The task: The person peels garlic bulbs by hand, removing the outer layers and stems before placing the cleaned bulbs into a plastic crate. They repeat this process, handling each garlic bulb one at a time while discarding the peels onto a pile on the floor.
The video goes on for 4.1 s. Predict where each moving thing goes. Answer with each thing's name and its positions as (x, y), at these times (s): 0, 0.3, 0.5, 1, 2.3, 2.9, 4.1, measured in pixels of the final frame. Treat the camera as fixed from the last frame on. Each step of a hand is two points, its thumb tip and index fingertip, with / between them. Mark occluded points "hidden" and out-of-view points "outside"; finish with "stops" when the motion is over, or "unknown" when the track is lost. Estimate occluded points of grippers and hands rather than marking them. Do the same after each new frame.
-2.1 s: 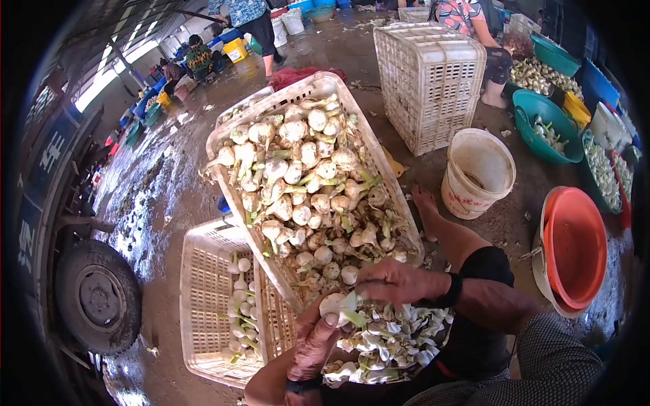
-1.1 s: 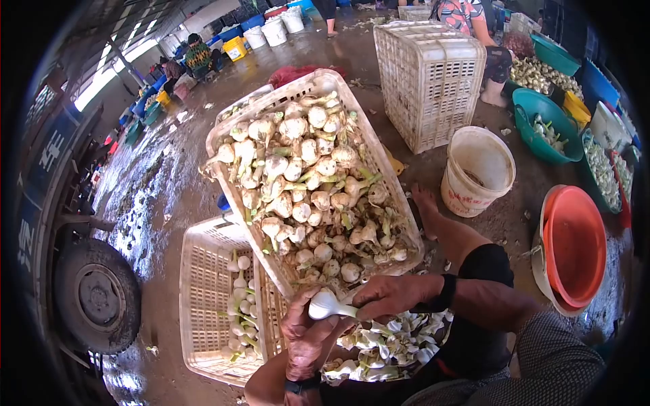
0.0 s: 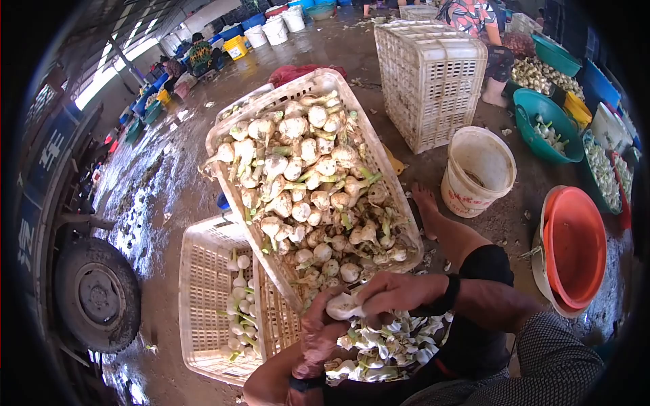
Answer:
garlic bulb with green stem: (341, 307) (334, 313) (297, 313) hidden hidden hidden hidden
garlic bulb with green stem: (322, 252) (322, 252) (322, 252) (322, 252) (322, 295) (332, 301) (290, 313)
left hand: (350, 323)/(341, 289) (346, 331)/(334, 290) (309, 334)/(294, 289) (211, 335)/(236, 303) (325, 310)/(314, 289) (338, 315)/(328, 301) (272, 333)/(277, 302)
right hand: (365, 310)/(370, 322) (370, 260)/(374, 277) (375, 320)/(379, 314) (348, 281)/(351, 273) (339, 284)/(339, 285) (351, 299)/(359, 297) (346, 298)/(351, 300)

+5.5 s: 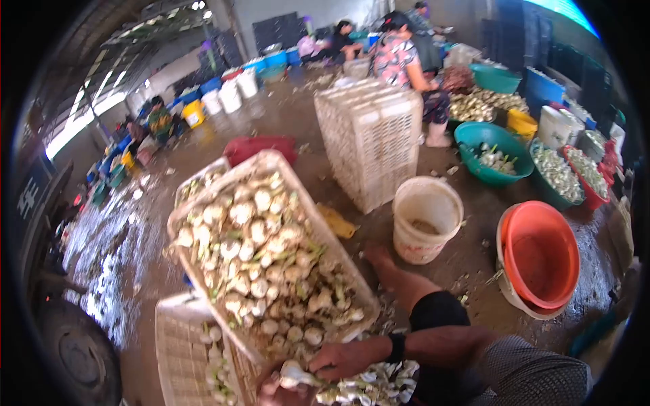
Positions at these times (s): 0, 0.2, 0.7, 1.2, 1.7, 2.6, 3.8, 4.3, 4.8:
garlic bulb with green stem: (292, 375) (293, 375) (273, 375) (274, 366) (293, 368) (296, 372) (299, 369) (304, 371) (267, 367)
left hand: (275, 376)/(287, 358) (272, 378)/(287, 360) (255, 381)/(263, 356) (268, 375)/(275, 352) (298, 376)/(291, 355) (312, 373)/(305, 366) (314, 374)/(311, 365) (313, 381)/(301, 354) (264, 378)/(270, 354)
right hand: (320, 377)/(327, 373) (321, 377)/(325, 380) (315, 372)/(312, 380) (313, 362)/(316, 371) (310, 354)/(312, 349) (311, 365)/(309, 359) (305, 364)/(306, 358) (305, 323)/(308, 331) (320, 365)/(322, 362)

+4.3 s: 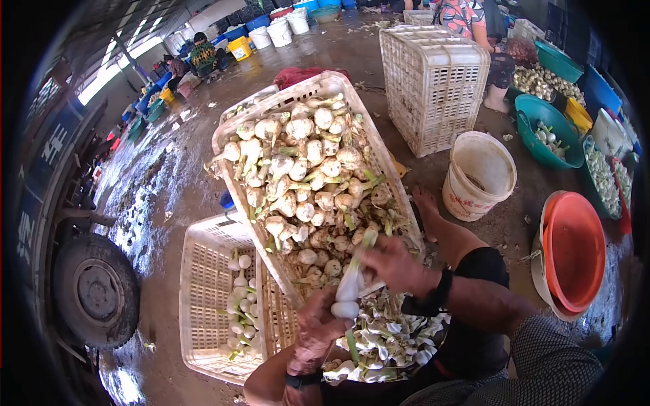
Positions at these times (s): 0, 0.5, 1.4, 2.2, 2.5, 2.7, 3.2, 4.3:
garlic bulb with green stem: (344, 309) (307, 299) hidden hidden hidden hidden hidden hidden
garlic bulb with green stem: (352, 271) (352, 271) (352, 271) (338, 282) (338, 293) (339, 294) (344, 298) (346, 298)
left hand: (352, 322)/(343, 290) (302, 312)/(312, 285) (238, 310)/(269, 288) (345, 309)/(329, 286) (360, 308)/(338, 281) (354, 312)/(335, 290) stops
right hand: (358, 253)/(358, 264) (361, 305)/(362, 301) (368, 269)/(375, 264) (342, 284)/(339, 275) (350, 288)/(345, 284) (356, 292)/(353, 285) (357, 293)/(366, 289) (359, 292)/(366, 288)

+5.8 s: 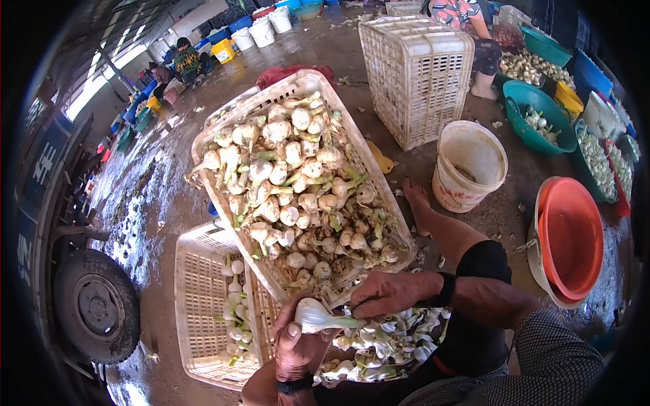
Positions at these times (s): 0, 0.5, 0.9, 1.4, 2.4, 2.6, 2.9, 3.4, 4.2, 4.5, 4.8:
garlic bulb with green stem: (313, 316) (317, 313) (316, 308) (322, 310) (314, 314) (320, 302) (330, 303) (324, 315) hidden hidden hidden
left hand: (297, 327)/(311, 292) (298, 324)/(314, 291) (301, 319)/(321, 296) (311, 319)/(323, 291) (332, 330)/(309, 299) (333, 323)/(313, 290) (334, 321)/(327, 288) (339, 326)/(326, 296) (211, 328)/(236, 299) (216, 328)/(240, 303) (225, 325)/(253, 300)
right hand: (358, 316)/(359, 320) (355, 316)/(358, 323) (353, 305)/(357, 318) (343, 294)/(345, 285) (348, 308)/(343, 316) (345, 306)/(342, 315) (352, 321)/(357, 316) (366, 292)/(357, 299) (375, 260)/(379, 258) (342, 278)/(342, 272) (315, 288)/(314, 276)

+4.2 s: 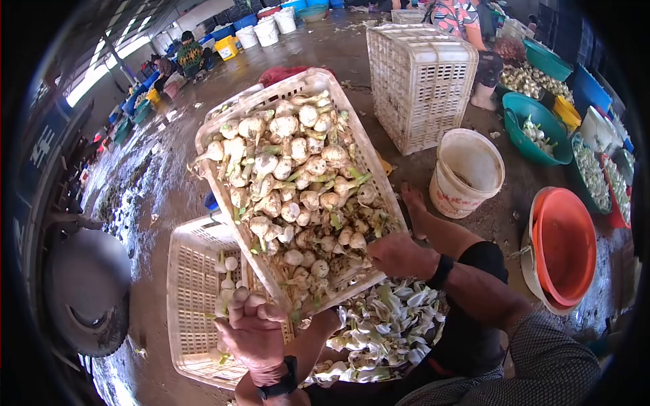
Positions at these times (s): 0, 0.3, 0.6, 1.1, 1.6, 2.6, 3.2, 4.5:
garlic bulb with green stem: (320, 268) (320, 268) (321, 276) (322, 291) (312, 295) (321, 294) (302, 303) (315, 306)
small paring knife: hidden hidden hidden hidden (334, 301) (343, 283) (333, 302) (348, 303)
left hand: (209, 321)/(236, 291) (215, 321)/(242, 296) (225, 318)/(254, 293) (317, 315)/(299, 287) (317, 313)/(298, 285) (332, 312)/(311, 286) (296, 311)/(293, 288) (299, 309)/(312, 289)
right hand: (376, 259)/(379, 257) (342, 276)/(342, 269) (314, 286)/(313, 274) (324, 260)/(318, 271) (331, 287)/(332, 294) (343, 292)/(341, 290) (354, 307)/(356, 300) (357, 312)/(355, 308)

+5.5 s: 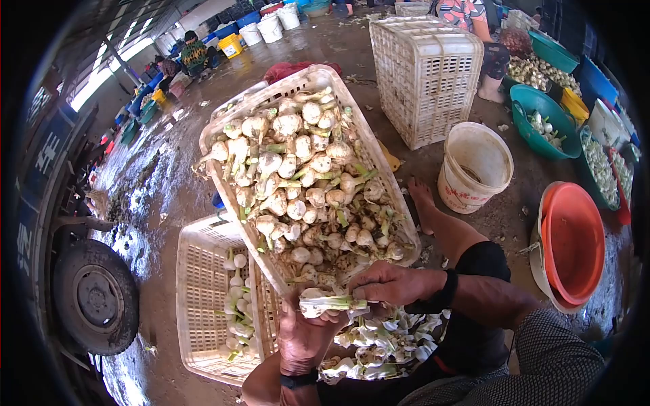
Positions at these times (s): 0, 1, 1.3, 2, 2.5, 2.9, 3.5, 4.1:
garlic bulb with green stem: (315, 302) (331, 299) (337, 306) (335, 302) (304, 298) (318, 304) (338, 312) (314, 303)
left hand: (289, 310)/(312, 282) (342, 309)/(332, 286) (349, 311)/(346, 298) (353, 311)/(346, 305) (280, 305)/(281, 295) (353, 318)/(348, 299) (348, 326)/(345, 294) (293, 307)/(322, 286)
right hand: (355, 296)/(354, 309) (350, 284)/(353, 279) (347, 297)/(351, 290) (353, 292)/(356, 288) (362, 251)/(358, 259) (363, 260)/(357, 266) (367, 243)/(361, 252) (354, 304)/(357, 300)

